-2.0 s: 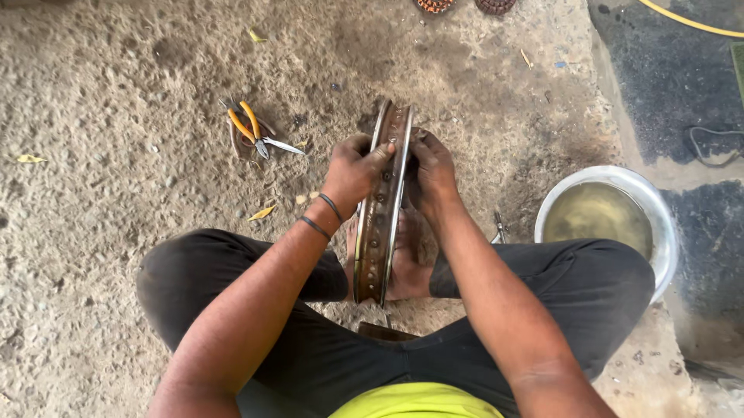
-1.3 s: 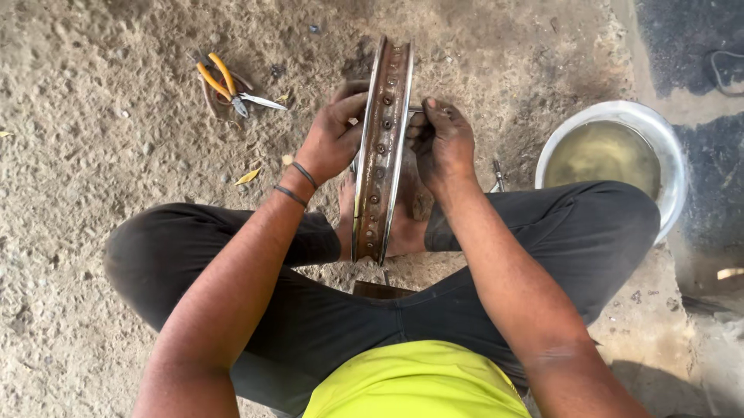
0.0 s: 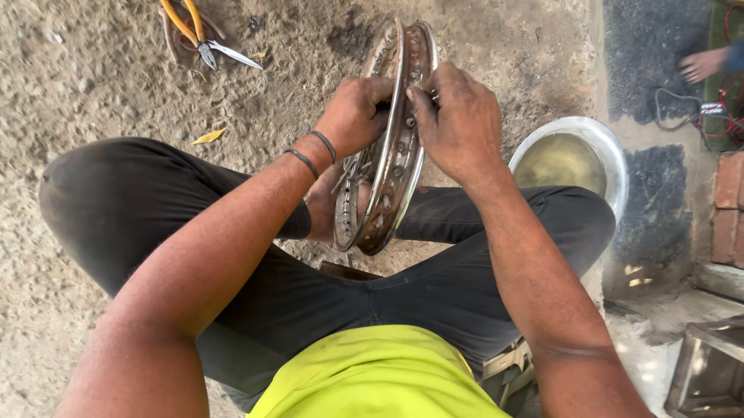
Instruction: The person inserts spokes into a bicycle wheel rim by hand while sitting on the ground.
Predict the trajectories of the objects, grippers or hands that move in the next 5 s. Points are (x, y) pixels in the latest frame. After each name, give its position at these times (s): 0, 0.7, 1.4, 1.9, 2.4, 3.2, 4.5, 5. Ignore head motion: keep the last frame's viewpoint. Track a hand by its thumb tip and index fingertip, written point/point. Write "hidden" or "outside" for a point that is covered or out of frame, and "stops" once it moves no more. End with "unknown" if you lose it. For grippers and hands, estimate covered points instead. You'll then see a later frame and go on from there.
rusty chrome wheel rim with hub and spokes: (385, 137) (393, 137) (394, 137) (395, 140) (395, 138) (392, 140) (394, 123) (404, 80)
small silver wrench: (430, 95) (459, 98) (459, 99) (463, 102) (465, 98) (494, 89) hidden hidden
left hand: (393, 111)/(399, 101) (395, 104)/(408, 90) (395, 105)/(404, 94) (393, 106)/(403, 94) (396, 105)/(404, 96) (389, 106)/(397, 96) (387, 58)/(380, 81) (412, 74)/(397, 81)
right hand: (410, 92)/(431, 98) (437, 85)/(458, 101) (437, 94)/(458, 107) (435, 88)/(452, 92) (442, 83)/(450, 66) (481, 84)/(480, 76) (421, 109)/(425, 122) (415, 95)/(415, 103)

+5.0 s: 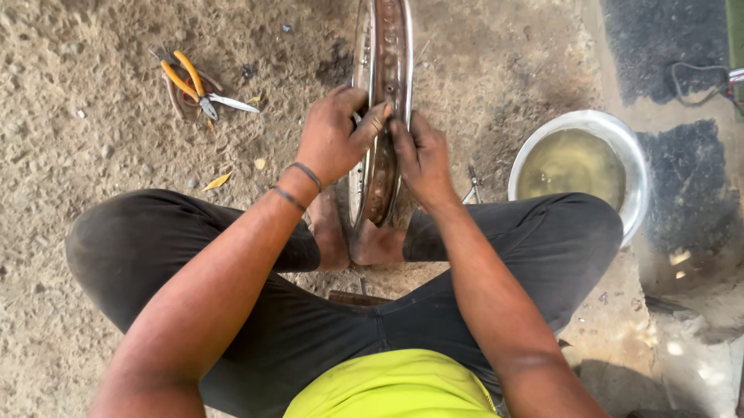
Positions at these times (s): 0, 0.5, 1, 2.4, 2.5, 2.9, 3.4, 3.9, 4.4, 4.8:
rusty chrome wheel rim with hub and spokes: (381, 110) (369, 128) (376, 147) (380, 159) (380, 161) (385, 133) (386, 100) (382, 139) (383, 149) (348, 136)
small silver wrench: hidden hidden hidden hidden hidden hidden hidden hidden (447, 119) (429, 112)
left hand: (387, 105)/(374, 113) (378, 102)/(372, 116) (378, 104)/(378, 114) (380, 135)/(380, 107) (381, 137)/(380, 112) (382, 111)/(388, 93) (382, 112)/(369, 116) (386, 124)/(377, 130) (389, 132)/(385, 121) (343, 95)/(348, 96)
right hand: (396, 123)/(398, 129) (377, 140)/(377, 136) (393, 145)/(392, 138) (403, 151)/(408, 157) (401, 155)/(404, 153) (408, 162)/(404, 145) (398, 122)/(393, 119) (395, 138)/(395, 152) (441, 118)/(424, 125) (441, 100)/(426, 107)

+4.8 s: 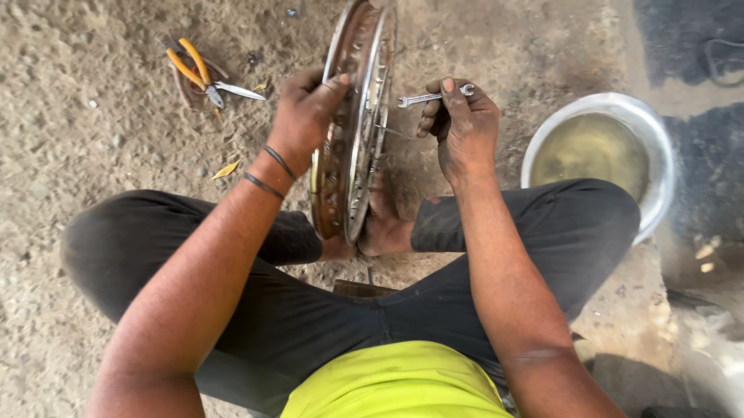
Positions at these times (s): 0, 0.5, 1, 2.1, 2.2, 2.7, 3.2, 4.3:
rusty chrome wheel rim with hub and spokes: (352, 122) (376, 133) (366, 128) (383, 136) (388, 143) (385, 146) (386, 149) (380, 146)
small silver wrench: (436, 96) hidden hidden hidden hidden hidden (439, 119) hidden
left hand: (346, 80)/(352, 81) (383, 88)/(370, 106) (387, 80)/(391, 80) (405, 114)/(391, 87) (410, 124)/(396, 79) (386, 162)/(388, 163) (314, 99)/(321, 94) (397, 119)/(395, 122)
right hand: (448, 83)/(434, 91) (419, 112)/(410, 111) (392, 143)/(397, 138) (423, 94)/(408, 89) (418, 96)/(405, 92) (400, 107)/(390, 113) (449, 103)/(443, 103) (422, 132)/(416, 116)

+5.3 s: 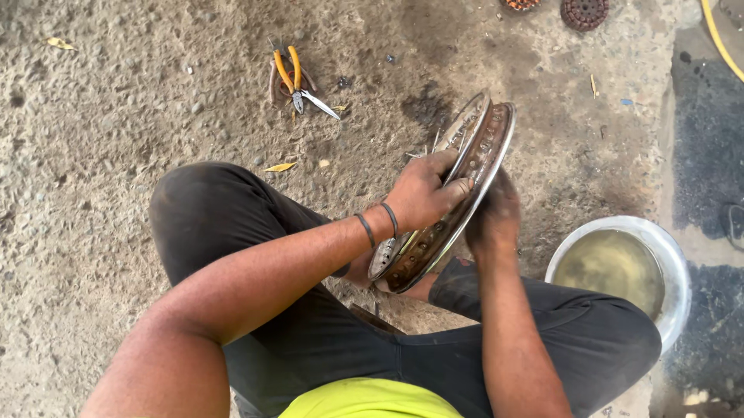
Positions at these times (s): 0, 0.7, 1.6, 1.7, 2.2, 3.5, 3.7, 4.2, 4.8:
small silver wrench: hidden hidden hidden (494, 183) (555, 212) (508, 200) (517, 191) (514, 192) (622, 196)
left hand: (467, 185)/(460, 178) (476, 188)/(466, 152) (465, 176)/(478, 166) (460, 175)/(474, 165) (458, 202)/(473, 198) (468, 197)/(477, 191) (470, 196)/(479, 189) (469, 194)/(481, 188) (443, 194)/(460, 189)
right hand: (491, 177)/(482, 167) (479, 181)/(471, 169) (508, 178)/(514, 174) (483, 182)/(499, 171) (528, 197)/(527, 212) (493, 193)/(509, 172) (501, 189)/(514, 173) (499, 186)/(506, 177) (608, 198)/(615, 202)

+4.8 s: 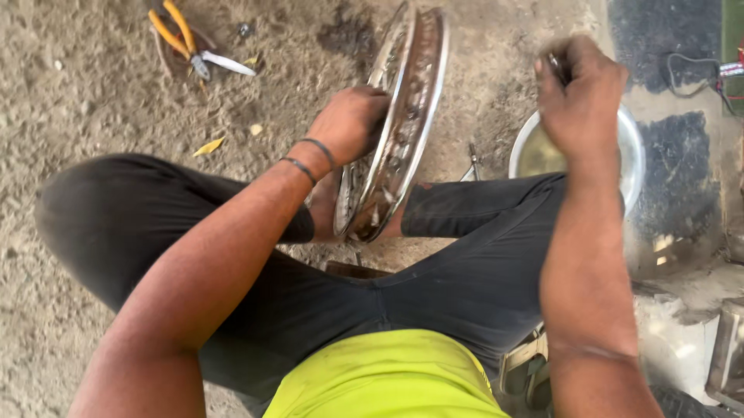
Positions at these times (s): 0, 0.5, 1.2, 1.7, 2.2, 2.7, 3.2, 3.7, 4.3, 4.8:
rusty chrome wheel rim with hub and spokes: (392, 124) (393, 125) (387, 105) (383, 79) (382, 77) (363, 128) (372, 133) (381, 126) (362, 118) (371, 118)
small silver wrench: (555, 63) hidden hidden hidden (412, 109) (428, 101) (444, 94) hidden hidden hidden
left hand: (378, 119)/(393, 108) (377, 121)/(381, 121) (397, 67)/(377, 87) (393, 50)/(376, 49) (400, 65)/(391, 70) (388, 62)/(381, 64) (401, 103)/(391, 112) (416, 94)/(392, 120) (390, 73)/(392, 94) (405, 82)/(401, 99)
right hand: (542, 68)/(549, 71) (546, 122)/(565, 120) (405, 74)/(403, 77) (397, 75)/(396, 81) (388, 117)/(391, 105) (394, 119)/(387, 124) (441, 82)/(434, 92) (446, 85)/(430, 78) (408, 114)/(404, 112) (418, 112)/(414, 106)

